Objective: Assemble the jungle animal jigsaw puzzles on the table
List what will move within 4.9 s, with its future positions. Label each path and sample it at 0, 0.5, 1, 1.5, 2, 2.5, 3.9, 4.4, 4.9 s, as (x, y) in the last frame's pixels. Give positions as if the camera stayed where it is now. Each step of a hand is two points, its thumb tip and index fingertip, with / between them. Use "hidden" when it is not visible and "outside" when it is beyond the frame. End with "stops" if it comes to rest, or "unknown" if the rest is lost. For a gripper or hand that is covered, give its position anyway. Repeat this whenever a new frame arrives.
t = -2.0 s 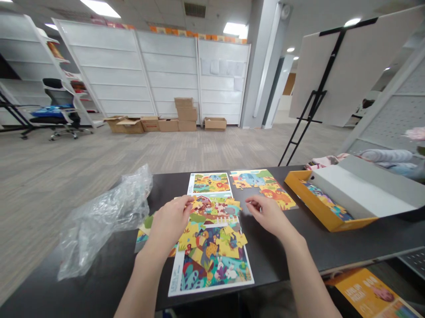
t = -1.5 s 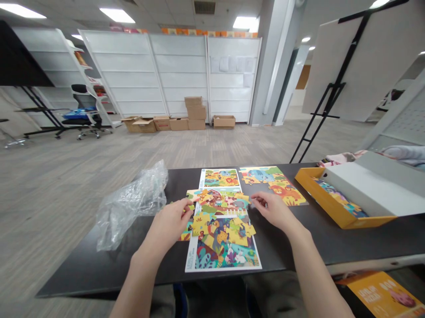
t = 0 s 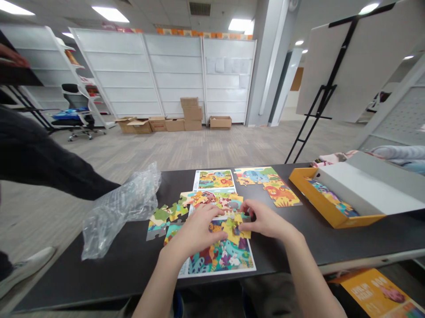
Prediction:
yellow and dark gray puzzle piece: (242, 228) (232, 207) (227, 204) (227, 205) (237, 198) (252, 186) (249, 188) stops
left hand: (227, 236)/(226, 218) (233, 227)/(228, 202) (222, 204)/(219, 200) (219, 204)/(216, 200) (211, 203)/(207, 191) (207, 206)/(204, 195) (212, 206)/(209, 197) (208, 203)/(206, 196) (198, 201)/(195, 196)
right hand: (241, 229)/(242, 216) (236, 200)/(246, 202) (230, 215)/(231, 194) (224, 225)/(222, 198) (234, 211)/(231, 189) (250, 193)/(249, 185) (249, 195)/(245, 188) (248, 193)/(245, 188) (248, 192)/(245, 188)

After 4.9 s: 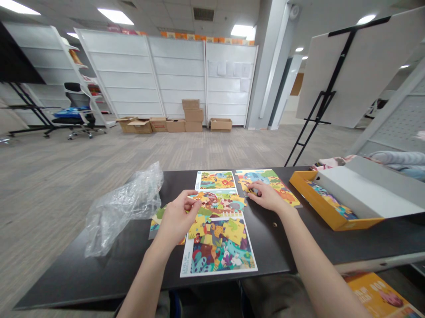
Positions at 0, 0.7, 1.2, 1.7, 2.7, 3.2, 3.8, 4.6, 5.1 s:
yellow, teal and gray puzzle piece: (236, 204) (236, 204) (236, 204) (234, 204) (211, 205) (211, 206) (213, 206) (237, 192) (237, 192)
left hand: (201, 201)/(198, 196) (210, 205)/(210, 203) (210, 207)/(209, 204) (213, 212)/(214, 207) (207, 207)/(205, 199) (207, 204)/(204, 199) (208, 203)/(206, 198) (223, 233)/(221, 213) (223, 232)/(220, 212)
right hand: (249, 193)/(247, 189) (236, 207)/(234, 201) (234, 209)/(234, 199) (235, 210)/(232, 189) (215, 210)/(216, 199) (218, 213)/(220, 198) (220, 217)/(216, 197) (241, 197)/(238, 189) (248, 197)/(239, 190)

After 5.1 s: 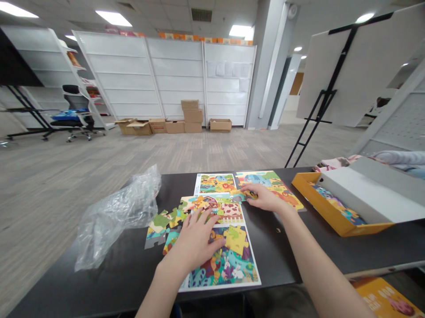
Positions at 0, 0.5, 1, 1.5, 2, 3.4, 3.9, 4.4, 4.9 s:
yellow puzzle piece with green patch: (236, 238) (236, 238) (236, 238) (236, 238) (236, 238) (229, 233) stops
left hand: (225, 239)/(221, 218) (224, 239)/(221, 217) (224, 239)/(221, 217) (223, 237)/(218, 216) (218, 234)/(213, 214) (214, 229)/(212, 214) (213, 229)/(212, 214) (213, 226)/(213, 215) (218, 225)/(217, 227)
right hand: (250, 200)/(241, 193) (244, 202)/(241, 197) (244, 199)/(243, 199) (243, 199)/(244, 201) (243, 199)/(244, 201) (231, 243)/(233, 227) (231, 242)/(234, 227) (232, 242)/(230, 223) (232, 241)/(231, 222)

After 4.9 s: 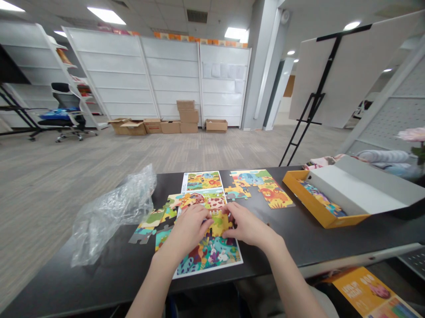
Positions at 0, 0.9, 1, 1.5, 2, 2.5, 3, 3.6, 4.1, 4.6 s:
yellow puzzle piece with green patch: (220, 223) (224, 213) (225, 213) (237, 209) (242, 200) (243, 201) (275, 200) (273, 198) stops
left hand: (212, 220)/(211, 223) (214, 213)/(211, 215) (215, 213)/(212, 215) (225, 209)/(223, 211) (229, 204)/(227, 204) (228, 203)/(225, 201) (256, 200)/(256, 201) (255, 203)/(253, 204) (261, 209)/(255, 208) (259, 209)/(256, 209)
right hand: (225, 236)/(224, 218) (236, 227)/(231, 204) (233, 227)/(230, 202) (227, 226)/(230, 193) (231, 216)/(234, 189) (241, 207)/(244, 196) (282, 196)/(280, 198) (275, 208)/(270, 207) (275, 205)/(268, 203) (274, 206)/(267, 204)

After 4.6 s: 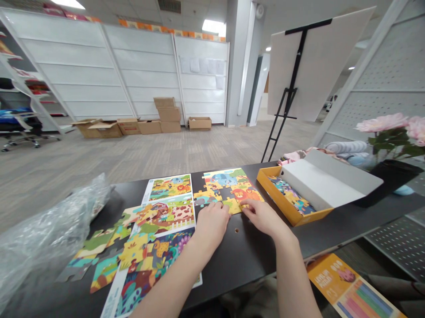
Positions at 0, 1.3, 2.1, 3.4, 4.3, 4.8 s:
puzzle reference poster with three pictures: (165, 231) (165, 231) (165, 231) (165, 231) (165, 233) (157, 239)
yellow puzzle piece with green patch: (232, 206) (231, 206) (232, 206) hidden (200, 213) (200, 213)
left hand: (228, 215)/(226, 215) (228, 214)/(227, 212) (228, 213)/(228, 214) (131, 271)/(134, 243) (162, 268)/(164, 250) (149, 271)/(158, 250)
right hand: (244, 209)/(239, 207) (245, 208)/(240, 207) (244, 209)/(239, 206) (222, 205)/(222, 208) (221, 208)/(220, 210) (216, 212)/(214, 216)

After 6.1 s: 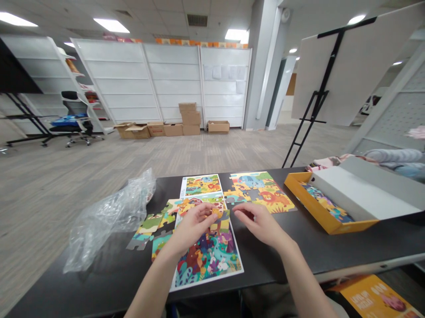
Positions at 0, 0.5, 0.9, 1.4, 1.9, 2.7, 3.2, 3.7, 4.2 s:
orange, yellow and gray puzzle piece: (220, 219) (224, 217) (223, 214) (222, 220) (223, 212) (224, 214) (215, 205) (224, 179) (226, 184)
left hand: (221, 214)/(219, 213) (226, 218)/(222, 212) (220, 211)/(213, 208) (218, 206)/(221, 206) (220, 214)/(216, 208) (223, 218)/(219, 206) (217, 206)/(212, 197) (229, 182)/(224, 176) (223, 187)/(224, 183)
right hand: (236, 212)/(233, 215) (230, 214)/(227, 207) (230, 215)/(227, 206) (229, 217)/(228, 219) (230, 215)/(229, 207) (231, 218)/(229, 214) (232, 226)/(230, 223) stops

